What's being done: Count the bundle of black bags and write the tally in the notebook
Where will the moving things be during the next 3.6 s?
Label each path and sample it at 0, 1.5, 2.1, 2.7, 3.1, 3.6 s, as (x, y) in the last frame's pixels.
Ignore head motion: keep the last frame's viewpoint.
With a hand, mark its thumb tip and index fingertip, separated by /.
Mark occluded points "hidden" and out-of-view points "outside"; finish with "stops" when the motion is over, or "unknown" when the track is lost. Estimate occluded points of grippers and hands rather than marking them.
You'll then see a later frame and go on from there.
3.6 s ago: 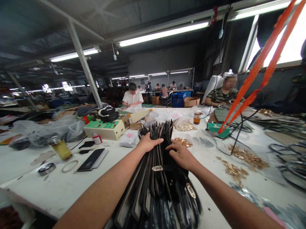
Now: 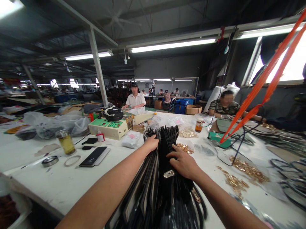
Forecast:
right hand: (172, 161)/(167, 156) (170, 160)/(166, 155) (169, 159)/(166, 153) (171, 162)/(166, 151) (162, 162)/(165, 156) (162, 159)/(164, 156)

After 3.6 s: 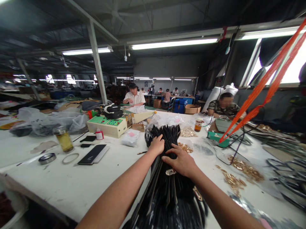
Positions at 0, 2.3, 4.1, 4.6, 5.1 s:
bundle of black bags: (167, 179) (164, 160) (125, 175) stops
black-covered notebook: (94, 155) (94, 155) (96, 156) (91, 147) (178, 213)
left hand: (162, 139)/(162, 135) (153, 146)/(151, 142) (94, 154)/(88, 155) (90, 150)/(88, 151) outside/(158, 198)

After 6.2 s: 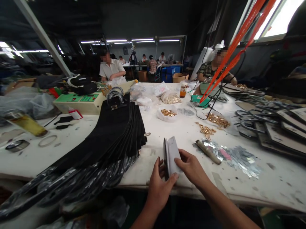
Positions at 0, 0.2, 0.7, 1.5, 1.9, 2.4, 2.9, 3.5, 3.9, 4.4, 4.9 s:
black pen: hidden hidden (169, 160) (185, 154) (189, 155) stops
left hand: (174, 172)/(160, 159) (169, 168)/(159, 157) (158, 171)/(163, 161) (177, 188)/(177, 170) (178, 184)/(177, 169) stops
right hand: (175, 159)/(171, 152) (179, 158)/(175, 151) (180, 157)/(178, 152) (187, 155)/(184, 146) (183, 154)/(182, 153) (180, 156)/(181, 159) stops

